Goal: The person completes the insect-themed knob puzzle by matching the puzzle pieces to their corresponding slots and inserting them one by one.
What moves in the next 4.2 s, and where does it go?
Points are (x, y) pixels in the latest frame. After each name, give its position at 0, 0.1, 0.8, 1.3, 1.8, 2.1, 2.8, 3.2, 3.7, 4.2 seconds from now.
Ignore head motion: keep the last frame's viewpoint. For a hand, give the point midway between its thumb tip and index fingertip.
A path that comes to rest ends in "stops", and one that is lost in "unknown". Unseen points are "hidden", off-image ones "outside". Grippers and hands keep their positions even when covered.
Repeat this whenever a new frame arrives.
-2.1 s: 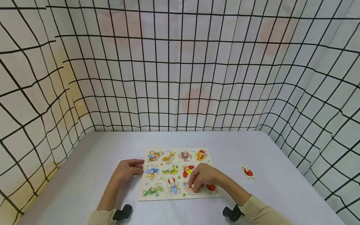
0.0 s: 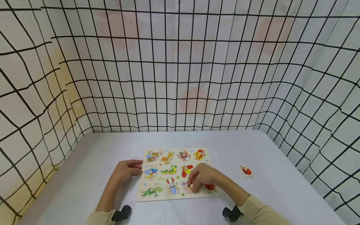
right hand: (193, 186) (193, 187) (199, 178) (212, 171) (224, 166) (231, 164) (245, 165) (247, 167) stops

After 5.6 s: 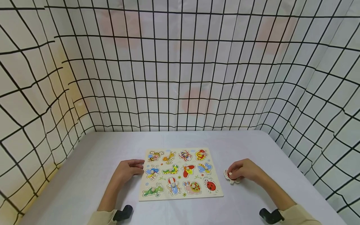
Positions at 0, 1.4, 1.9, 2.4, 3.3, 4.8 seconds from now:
red ladybug puzzle piece: (231, 177) (216, 185) (212, 185) stops
right hand: (231, 174) (215, 182) (212, 183) stops

